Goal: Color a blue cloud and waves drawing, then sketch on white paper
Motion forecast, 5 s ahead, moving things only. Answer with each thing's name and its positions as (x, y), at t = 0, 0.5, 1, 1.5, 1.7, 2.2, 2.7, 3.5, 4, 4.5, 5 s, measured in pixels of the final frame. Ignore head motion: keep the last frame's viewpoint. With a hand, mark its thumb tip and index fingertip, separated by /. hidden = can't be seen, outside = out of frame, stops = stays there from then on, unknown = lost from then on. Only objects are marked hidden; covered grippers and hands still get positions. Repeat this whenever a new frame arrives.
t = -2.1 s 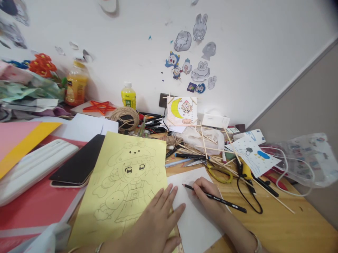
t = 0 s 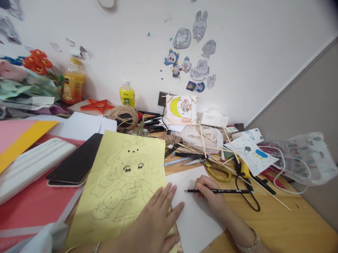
black pencil: (217, 191) (232, 182) (229, 184) (225, 183) (223, 184) (224, 182) (224, 182) (227, 182) (229, 181) (230, 182) (229, 179)
white sketching sheet: (195, 212) (197, 209) (192, 206) stops
left hand: (171, 235)/(185, 206) (177, 247)/(181, 201) (178, 240)/(182, 203) (169, 231)/(182, 199) (169, 231)/(182, 199) (169, 232)/(182, 200) (170, 232)/(182, 200) (170, 234)/(182, 200) (170, 233)/(181, 200) (170, 231)/(182, 200) (169, 235)/(181, 200)
right hand: (197, 181)/(202, 194) (208, 168)/(207, 179) (198, 173)/(200, 182) (200, 171)/(206, 180) (198, 172)/(203, 181) (199, 172)/(205, 180) (199, 173)/(204, 182) (202, 173)/(208, 184) (204, 175)/(212, 185) (206, 176)/(213, 185) (206, 178)/(214, 188)

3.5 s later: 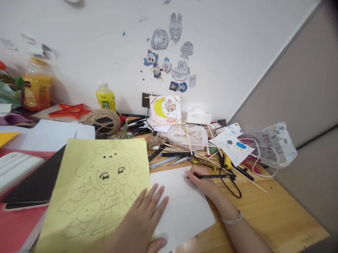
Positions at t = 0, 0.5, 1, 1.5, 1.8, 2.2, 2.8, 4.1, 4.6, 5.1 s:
black pencil: (211, 176) (213, 175) (214, 176) (213, 173) (213, 174) (213, 176) (213, 174) (209, 196) (201, 193) (204, 190)
left hand: (160, 237)/(170, 201) (160, 236)/(170, 201) (160, 234)/(170, 201) (159, 239)/(170, 200) (158, 235)/(170, 200) (160, 235)/(170, 200) (161, 234)/(170, 200) (164, 225)/(168, 218) (171, 232)/(168, 215) (169, 231)/(168, 217)
right hand: (189, 171)/(195, 180) (191, 173)/(198, 181) (192, 173)/(200, 181) (193, 175)/(200, 183) (192, 175)/(199, 184) (191, 175)/(198, 184) (194, 176)/(200, 183) (191, 175)/(186, 175) (187, 177)/(182, 169) (179, 181)/(179, 185)

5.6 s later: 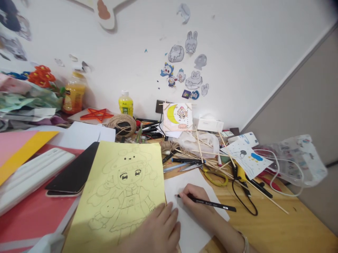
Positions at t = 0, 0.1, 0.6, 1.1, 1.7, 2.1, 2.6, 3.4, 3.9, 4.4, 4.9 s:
black pencil: (205, 202) (205, 203) (210, 201) (211, 200) (214, 208) (212, 201) (211, 201) (212, 199) (211, 198) (214, 196) (212, 200)
left hand: (182, 242)/(178, 224) (183, 244)/(178, 225) (183, 245)/(178, 225) (183, 247)/(179, 225) (178, 248)/(179, 221) (179, 249)/(179, 221) (179, 250)/(180, 222) (179, 249)/(180, 222) (179, 249)/(181, 221) (170, 243)/(180, 221) (166, 241)/(179, 221)
right hand: (180, 192)/(187, 202) (181, 193)/(188, 202) (185, 190)/(191, 201) (186, 189)/(193, 200) (189, 187)/(188, 187) (188, 188)/(192, 200) (188, 187)/(192, 199) (188, 187)/(193, 200) (189, 187)/(194, 199) (191, 187)/(196, 199) (192, 188)/(197, 199)

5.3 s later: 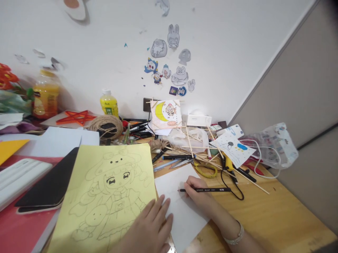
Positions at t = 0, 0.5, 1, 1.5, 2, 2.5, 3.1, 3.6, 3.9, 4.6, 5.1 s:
black pencil: (204, 190) (211, 181) (213, 178) (214, 181) (213, 179) (211, 181) (213, 179) (213, 178) (214, 176) (211, 187) (211, 180)
left hand: (160, 240)/(173, 217) (158, 239)/(172, 216) (161, 239)/(172, 216) (169, 243)/(173, 217) (160, 239)/(172, 217) (159, 239)/(172, 217) (160, 238)/(172, 217) stops
right hand: (186, 182)/(191, 193) (193, 178)/(198, 186) (195, 171)/(198, 181) (191, 173)/(196, 182) (193, 172)/(198, 182) (191, 173)/(195, 182) (193, 172)/(197, 182) (195, 172)/(199, 182) (197, 172)/(200, 181) (189, 178)/(197, 187) (191, 176)/(197, 186)

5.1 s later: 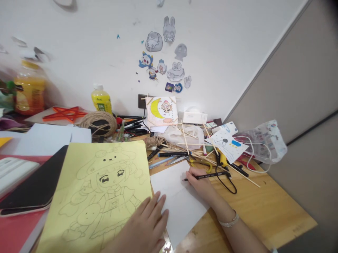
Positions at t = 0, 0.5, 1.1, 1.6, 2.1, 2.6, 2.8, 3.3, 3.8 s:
black pencil: (206, 176) (207, 175) (209, 172) (210, 171) (224, 167) (221, 176) (219, 179) (211, 178) (220, 176)
left hand: (157, 235)/(168, 213) (157, 234)/(168, 213) (158, 234)/(168, 214) (156, 233)/(168, 213) (156, 214)/(167, 198) (159, 207)/(164, 197) (161, 208)/(164, 197) (161, 215)/(166, 198) (164, 230)/(166, 199)
right hand: (186, 173)/(192, 182) (189, 171)/(194, 181) (192, 169)/(196, 179) (193, 168)/(197, 178) (205, 155)/(207, 165) (203, 159)/(203, 165) (202, 160)/(201, 161) (199, 160)/(199, 156) (196, 165)/(193, 168)

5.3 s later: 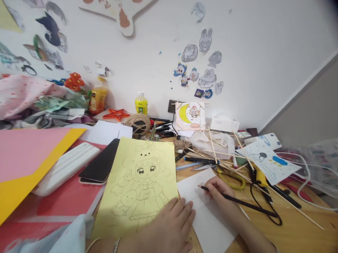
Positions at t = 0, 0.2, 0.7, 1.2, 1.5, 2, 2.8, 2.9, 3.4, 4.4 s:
black pencil: (237, 201) (232, 201) (230, 198) stops
left hand: (196, 246)/(195, 213) (194, 245)/(195, 211) (186, 239)/(194, 209) (183, 239)/(194, 210) (183, 238)/(193, 210) (184, 236)/(194, 209) (183, 234)/(194, 209) stops
right hand: (206, 185)/(207, 191) (202, 187)/(208, 197) (205, 186)/(211, 198) stops

